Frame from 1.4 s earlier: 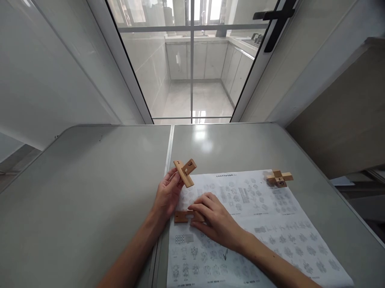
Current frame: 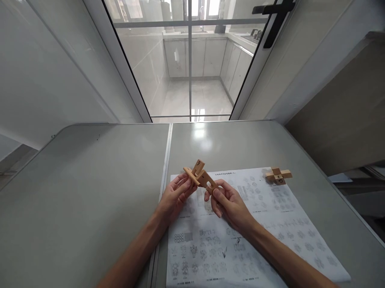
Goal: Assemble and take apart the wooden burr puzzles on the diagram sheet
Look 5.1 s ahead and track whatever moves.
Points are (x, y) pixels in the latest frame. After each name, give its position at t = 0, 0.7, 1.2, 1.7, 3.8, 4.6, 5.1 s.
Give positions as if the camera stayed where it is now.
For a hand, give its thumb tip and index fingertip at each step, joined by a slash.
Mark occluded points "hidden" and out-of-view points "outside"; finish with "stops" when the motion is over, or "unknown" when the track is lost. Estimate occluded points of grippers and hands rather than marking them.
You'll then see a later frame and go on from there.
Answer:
dark wooden cross puzzle: (194, 174) (195, 177) (198, 179) (200, 184) (214, 204) (214, 207) (216, 208)
dark notched wooden slat: (207, 182) (205, 186) (203, 187) (203, 187) (224, 201) (226, 206) (228, 206)
left hand: (191, 181)/(192, 174) (194, 182)/(197, 186) (199, 187)/(198, 190) (200, 188)/(192, 192) (216, 217)/(203, 179) (220, 223)/(206, 184) (220, 223)/(207, 185)
right hand: (213, 189)/(210, 192) (211, 192)/(209, 193) (213, 187)/(207, 190) (212, 190)/(206, 194) (220, 195)/(217, 199) unknown

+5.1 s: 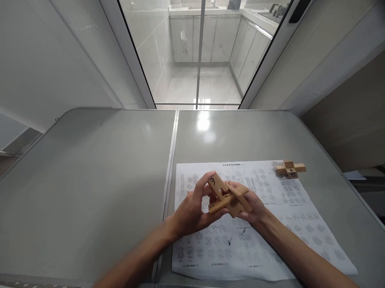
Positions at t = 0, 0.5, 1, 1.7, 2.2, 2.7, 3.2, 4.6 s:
dark wooden cross puzzle: (224, 197) (219, 192) (213, 193) (212, 188) (216, 191) (243, 159) (262, 156) (262, 156)
dark notched wooden slat: (237, 196) (231, 195) (218, 197) (206, 191) (210, 193) (243, 160) (261, 156) (261, 156)
left hand: (227, 212)/(216, 173) (220, 203)/(212, 171) (226, 212)/(211, 170) (224, 210)/(214, 168) (229, 218)/(218, 170) (215, 191)/(210, 166) (213, 189)/(216, 176) (210, 189)/(213, 189)
right hand: (227, 184)/(222, 194) (223, 179)/(221, 189) (220, 181)/(215, 187) (218, 183)/(215, 188) (218, 181)/(218, 188) (237, 164)/(240, 162) (240, 163)/(240, 156) (215, 181)/(212, 186)

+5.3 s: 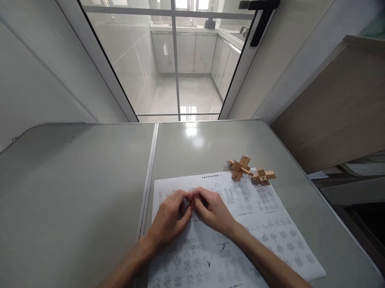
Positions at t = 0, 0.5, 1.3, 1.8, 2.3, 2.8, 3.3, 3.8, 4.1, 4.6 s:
right hand: (195, 200)/(191, 205) (195, 200)/(191, 205) (193, 199)/(190, 205) (192, 199)/(189, 205) (192, 198)/(189, 204) (196, 188)/(194, 193) (204, 180)/(202, 183) (203, 180)/(201, 184) (207, 179)/(206, 182) (261, 179)/(258, 181)

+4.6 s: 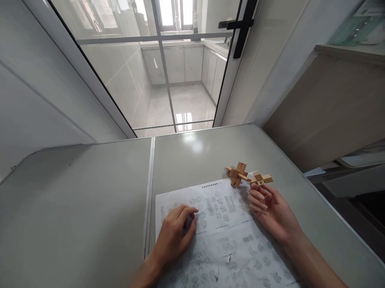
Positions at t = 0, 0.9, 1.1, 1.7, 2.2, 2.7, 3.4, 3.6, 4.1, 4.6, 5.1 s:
light notched wooden block: (259, 180) (242, 199) (213, 227) (192, 231) (197, 236) (199, 238) (201, 239) (201, 241) (204, 242) (205, 244) (218, 238)
light notched wooden block marked 2: (260, 182) (244, 201) (215, 229) (196, 225) (199, 229) (200, 231) (204, 232) (204, 234) (206, 237) (205, 238) (188, 218)
light notched wooden block marked 1: (262, 180) (243, 199) (213, 230) (193, 234) (198, 237) (200, 242) (204, 243) (205, 244) (207, 247) (206, 248) (188, 230)
left hand: (194, 220)/(199, 215) (194, 221)/(198, 217) (200, 252)/(197, 201) (191, 260)/(199, 226) (204, 262)/(201, 228) (207, 266)/(203, 228) (211, 266)/(205, 228) (211, 271)/(206, 228) (211, 272)/(212, 225) (212, 272)/(211, 226) (192, 254)/(190, 208)
right hand: (260, 185)/(257, 188) (243, 206)/(246, 231) (220, 232)/(233, 264) (202, 232)/(204, 260) (205, 237)/(203, 257) (204, 243)/(206, 253) (210, 239)/(205, 237) (209, 241)/(206, 242) (210, 243)/(207, 242) (217, 238)/(200, 216) (219, 241)/(215, 222)

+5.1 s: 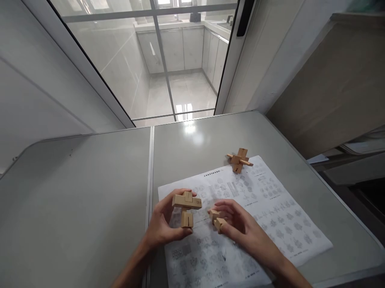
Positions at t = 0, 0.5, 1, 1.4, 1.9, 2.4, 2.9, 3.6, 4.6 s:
light notched wooden block: (217, 220) (211, 219) (213, 217) (214, 215) (214, 215) (214, 215) (214, 215) (200, 221) (169, 195)
light notched wooden block marked 2: (187, 202) (191, 203) (201, 214) (207, 227) (225, 229) (230, 235) (223, 223) (206, 215) (173, 197)
light notched wooden block marked 1: (187, 213) (189, 213) (198, 225) (203, 241) (198, 211) (206, 218) (205, 218) (193, 226) (165, 190)
left hand: (191, 235)/(189, 194) (191, 233)/(193, 194) (202, 252)/(204, 205) (206, 276)/(211, 218) (204, 232)/(198, 196) (207, 231)/(210, 204) (205, 230)/(208, 205) (210, 234)/(207, 199) (178, 193)/(167, 184)
right hand: (217, 223)/(214, 207) (211, 226)/(207, 206) (211, 226)/(206, 221) (212, 238)/(216, 250) (232, 231)/(242, 252) (241, 233)/(244, 241) (229, 220)/(230, 224) (213, 213)/(202, 203) (226, 222)/(218, 216)

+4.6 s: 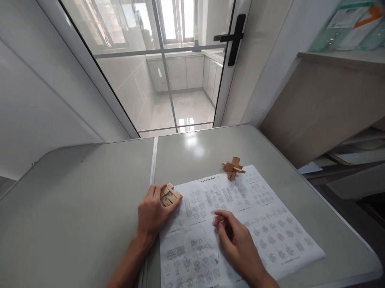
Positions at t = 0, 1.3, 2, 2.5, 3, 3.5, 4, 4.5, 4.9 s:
left hand: (178, 195)/(168, 187) (173, 197)/(158, 185) (173, 196)/(157, 184) (173, 195)/(163, 187) (170, 203)/(164, 220) (181, 208)/(172, 226) stops

